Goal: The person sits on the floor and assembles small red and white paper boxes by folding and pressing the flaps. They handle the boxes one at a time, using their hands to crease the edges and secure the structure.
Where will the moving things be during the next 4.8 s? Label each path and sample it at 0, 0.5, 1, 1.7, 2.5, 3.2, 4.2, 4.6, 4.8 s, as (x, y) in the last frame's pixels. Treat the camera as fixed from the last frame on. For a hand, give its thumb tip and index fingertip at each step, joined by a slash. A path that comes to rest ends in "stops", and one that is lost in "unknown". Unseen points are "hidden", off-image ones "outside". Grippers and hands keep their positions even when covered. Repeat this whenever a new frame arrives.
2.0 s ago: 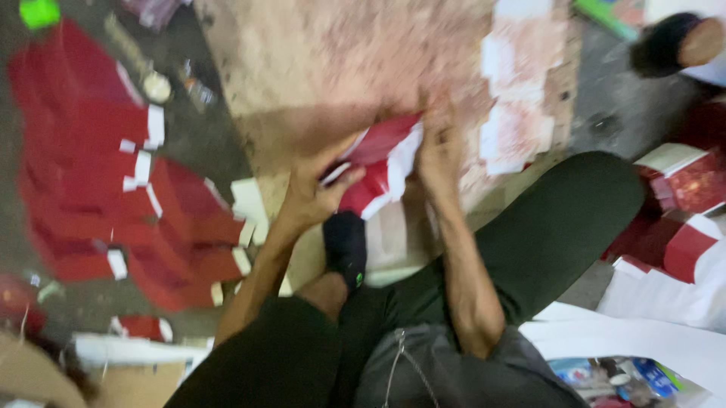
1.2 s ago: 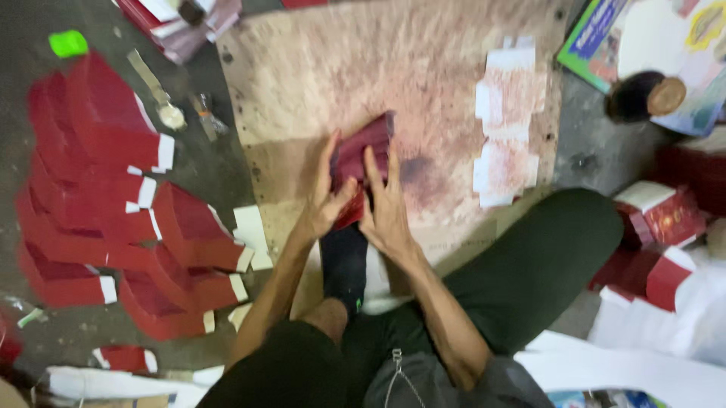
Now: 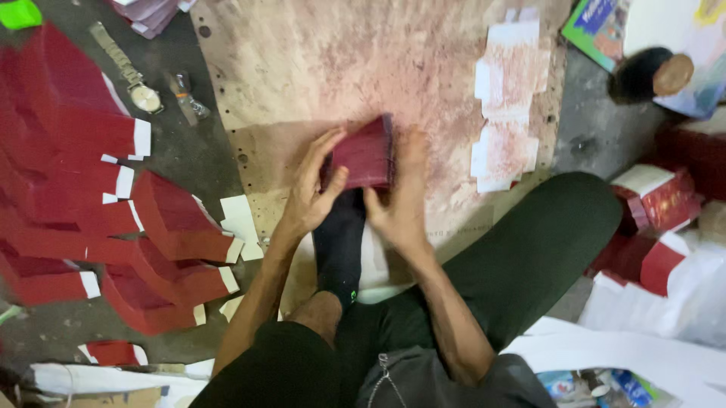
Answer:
stack of red and white paper box blanks: (363, 156) (365, 175) (366, 149) (361, 171) (357, 180) (357, 181) (364, 185) (357, 194) (388, 168)
left hand: (351, 165)/(345, 127) (373, 180)/(356, 133) (358, 183)/(336, 144) (353, 165)/(345, 145) (349, 160)/(345, 138) (350, 174)/(351, 157) (358, 187)/(361, 171) (357, 187)/(366, 162) (355, 177)/(356, 153)
right hand: (367, 181)/(401, 131) (372, 172)/(409, 134) (363, 184)/(418, 124) (367, 199)/(411, 148) (367, 204)/(377, 155) (371, 214)/(384, 170) (378, 197)/(379, 160) (388, 200)/(387, 157) (368, 206)/(406, 156)

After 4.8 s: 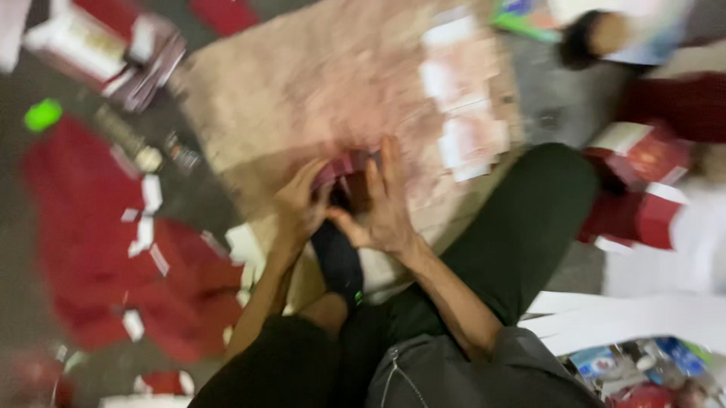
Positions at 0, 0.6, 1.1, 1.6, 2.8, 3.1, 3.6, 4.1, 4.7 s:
stack of red and white paper box blanks: (344, 176) (346, 196) (343, 202) (336, 214) (365, 124) (367, 112) (364, 119) (367, 115) (366, 109)
left hand: (321, 192)/(314, 170) (331, 201)/(331, 182) (331, 199)/(334, 183) (332, 195)/(325, 171) (354, 127)/(355, 109) (351, 123)/(349, 108) (349, 146)/(359, 114) (358, 143)/(362, 115) (353, 155)/(374, 129)
right hand: (334, 213)/(352, 161) (338, 199)/(342, 167) (338, 192)/(341, 166) (356, 166)/(356, 137) (351, 151)/(372, 109) (350, 149)/(384, 92) (360, 137)/(404, 92) (378, 120)/(420, 77) (396, 126)/(455, 86)

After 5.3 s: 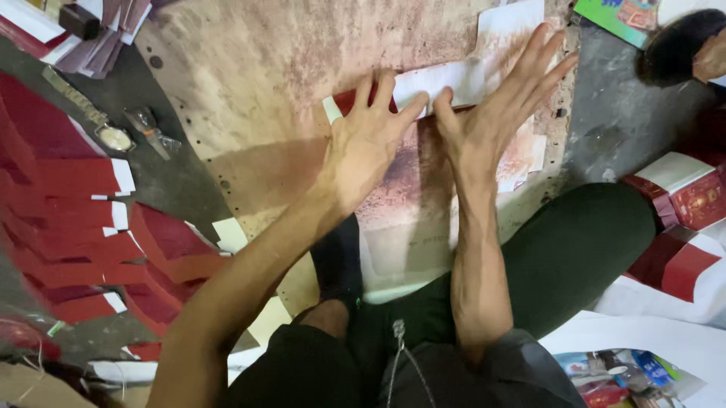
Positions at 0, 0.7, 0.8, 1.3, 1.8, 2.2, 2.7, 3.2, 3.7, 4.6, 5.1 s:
stack of red and white paper box blanks: (411, 91) (409, 91) (418, 94) (411, 97) (415, 99) (433, 87) (425, 94) (414, 90) (418, 106) (403, 92) (406, 106)
round black and brown pressing stone: (685, 50) (685, 50) (685, 50) (685, 50) (685, 50) outside outside outside (627, 88) (488, 67) (451, 88)
left hand: (390, 125)/(425, 88) (382, 124)/(419, 77) (380, 130)/(415, 90) (400, 122)/(409, 90) (397, 122)/(406, 90) (403, 129)/(412, 96) (395, 133)/(401, 100) (392, 134)/(400, 97) (395, 125)/(374, 56) (387, 124)/(365, 70) (389, 129)/(366, 62)
right hand: (446, 97)/(529, 45) (441, 95)/(530, 36) (425, 103)/(507, 54) (425, 94)/(507, 46) (425, 95)/(511, 37) (684, 72)/outside outside outside (590, 82)/(636, 45) (469, 92)/(509, 58) (426, 117)/(463, 69)

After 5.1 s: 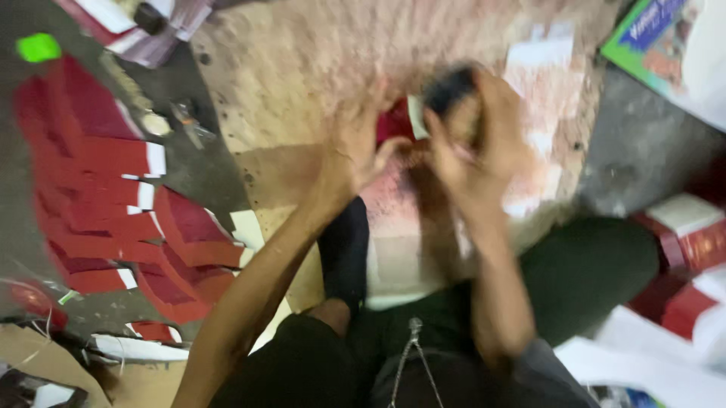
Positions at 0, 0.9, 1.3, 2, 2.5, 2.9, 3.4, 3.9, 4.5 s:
stack of red and white paper box blanks: (413, 118) (413, 99) (423, 110) (392, 94) (397, 100) (411, 107) (432, 88) (445, 90) (452, 111)
round black and brown pressing stone: (456, 104) (506, 133) (436, 136) (492, 111) (477, 91) (471, 118) (498, 113) (660, 127) (660, 127)
left hand: (396, 140)/(376, 76) (395, 132)/(377, 77) (392, 128)/(375, 66) (377, 135)/(422, 105) (376, 140)/(422, 109) (397, 135)/(369, 69) (403, 135)/(402, 103) (381, 115)/(394, 86) (412, 133)/(444, 82)
right hand: (431, 130)/(468, 87) (486, 132)/(509, 98) (410, 110)/(446, 72) (485, 123)/(507, 77) (477, 98)/(499, 78) (443, 114)/(478, 83) (484, 128)/(544, 108) (456, 129)/(538, 54) (435, 149)/(461, 85)

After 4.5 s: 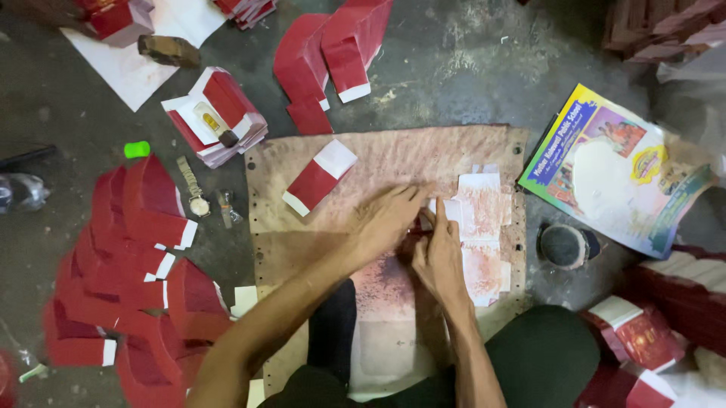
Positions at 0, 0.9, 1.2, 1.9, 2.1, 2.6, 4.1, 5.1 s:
stack of red and white paper box blanks: (437, 215) (408, 249) (379, 255) (374, 279) (377, 281) (376, 269) (368, 274) (368, 276)
left hand: (409, 227)/(431, 196) (410, 262)/(405, 241) (369, 272)/(367, 252) (357, 277)/(378, 253) (350, 282)/(371, 260) (368, 312)/(374, 277) (372, 301)/(368, 265) (373, 301)/(368, 264)
right hand: (425, 242)/(442, 199) (418, 260)/(422, 259) (388, 262)/(401, 270) (404, 301)/(403, 310) (439, 266)/(442, 260) (409, 273)/(415, 267) (393, 261)/(403, 249) (396, 261)/(403, 252)

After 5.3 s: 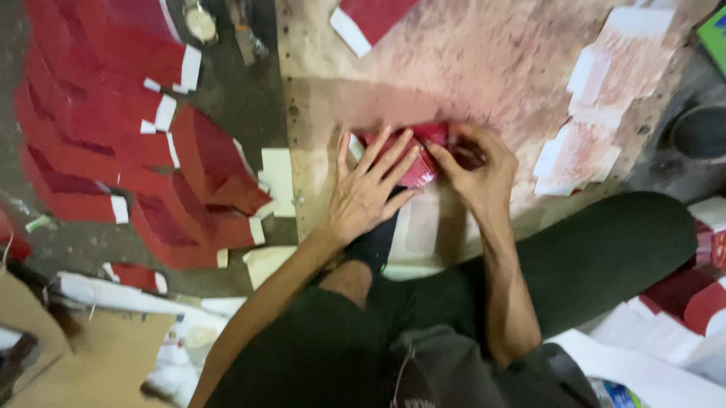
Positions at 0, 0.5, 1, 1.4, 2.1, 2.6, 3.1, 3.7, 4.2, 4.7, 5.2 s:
stack of red and white paper box blanks: (408, 154) (412, 143) (408, 153) (410, 141) (419, 150) (424, 159) (416, 150) (420, 134) (418, 124) (414, 139) (409, 137)
left hand: (414, 190)/(414, 141) (414, 189)/(413, 143) (412, 191)/(405, 139) (407, 191)/(405, 144) (417, 192)/(410, 142) (412, 190)/(411, 149) (397, 173)/(402, 138) (402, 172)/(411, 138) (408, 173)/(406, 131) (407, 171)/(404, 131) (401, 164)/(403, 124)
right hand: (447, 138)/(460, 124) (446, 135)/(459, 123) (440, 137)/(451, 124) (442, 137)/(453, 124) (449, 136)/(460, 123) (454, 144)/(463, 125) (449, 139)/(456, 121) (426, 138)/(443, 111) (440, 122)/(456, 101) (441, 121)/(453, 100) (431, 117)/(452, 84)

